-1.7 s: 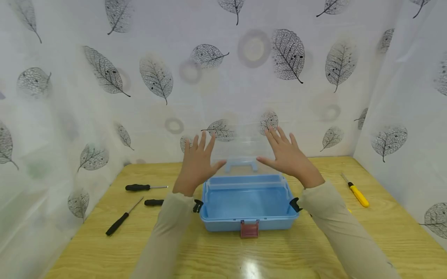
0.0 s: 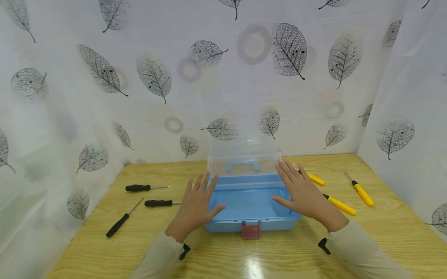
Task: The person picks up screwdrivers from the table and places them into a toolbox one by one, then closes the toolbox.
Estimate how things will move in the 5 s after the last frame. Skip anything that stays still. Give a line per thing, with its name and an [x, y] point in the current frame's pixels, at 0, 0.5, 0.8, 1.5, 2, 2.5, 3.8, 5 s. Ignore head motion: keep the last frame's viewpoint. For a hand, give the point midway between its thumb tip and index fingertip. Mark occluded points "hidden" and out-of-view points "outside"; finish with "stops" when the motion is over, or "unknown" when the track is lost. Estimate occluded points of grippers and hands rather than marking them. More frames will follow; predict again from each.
left hand: [221, 191] [219, 195] [214, 196] [210, 199] [210, 202] stops
right hand: [274, 183] [279, 186] [282, 185] [291, 184] [303, 182] [311, 181] [326, 191] [337, 200]

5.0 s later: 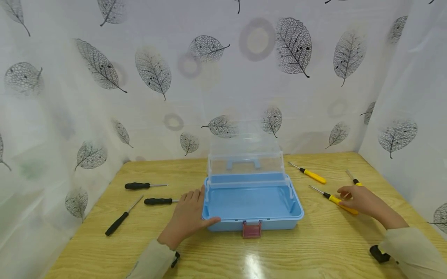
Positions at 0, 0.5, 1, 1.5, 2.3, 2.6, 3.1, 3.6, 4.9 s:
yellow-handled screwdriver: [335, 200] [335, 200] [336, 201] [336, 200] [335, 200] [336, 198] [337, 196] [338, 193] [337, 183]
right hand: [339, 199] [339, 205] [340, 206] [343, 208] [343, 207] [345, 205] [345, 202] [345, 199] [345, 187]

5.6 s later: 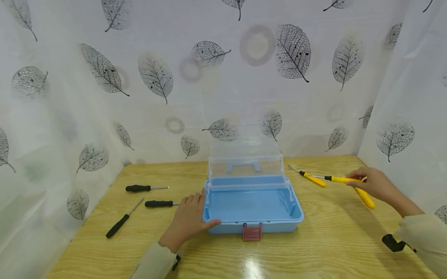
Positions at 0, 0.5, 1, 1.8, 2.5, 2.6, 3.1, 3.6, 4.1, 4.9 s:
yellow-handled screwdriver: [337, 179] [336, 175] [332, 171] [322, 164] [315, 159] [314, 159] [309, 158] [302, 159] [292, 159] [276, 157]
right hand: [346, 181] [345, 178] [340, 174] [330, 167] [324, 161] [324, 161] [318, 160] [311, 161] [302, 160] [285, 159]

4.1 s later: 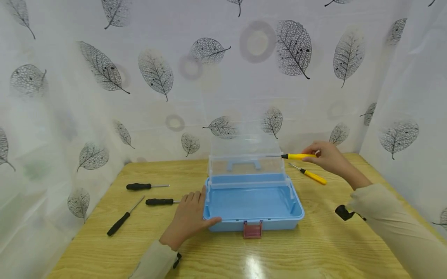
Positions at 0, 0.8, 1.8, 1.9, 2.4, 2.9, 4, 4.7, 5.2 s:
yellow-handled screwdriver: [293, 157] [276, 155] [259, 162] [258, 162] [256, 165] [255, 168] [250, 169] [250, 173] [250, 175]
right hand: [303, 158] [286, 157] [268, 162] [266, 163] [263, 166] [261, 167] [256, 170] [258, 175] [258, 177]

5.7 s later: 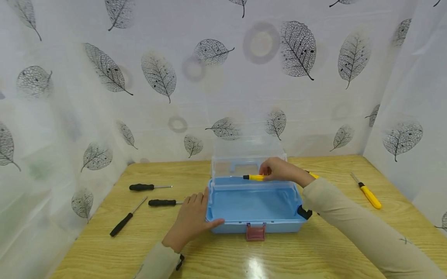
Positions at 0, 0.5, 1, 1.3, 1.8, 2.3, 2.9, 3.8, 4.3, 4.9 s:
right hand: [262, 180] [262, 180] [263, 179] [263, 179] [262, 176] [267, 169] [285, 164] [311, 160] [317, 162] [319, 166]

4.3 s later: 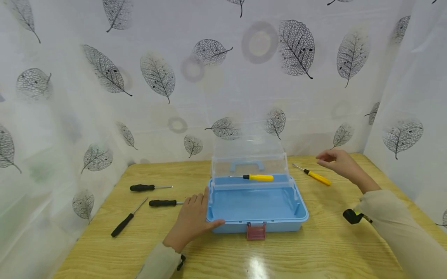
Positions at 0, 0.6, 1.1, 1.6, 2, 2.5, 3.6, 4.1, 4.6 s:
right hand: [317, 161] [319, 165] [320, 170] [319, 174] [320, 176] [321, 178] stops

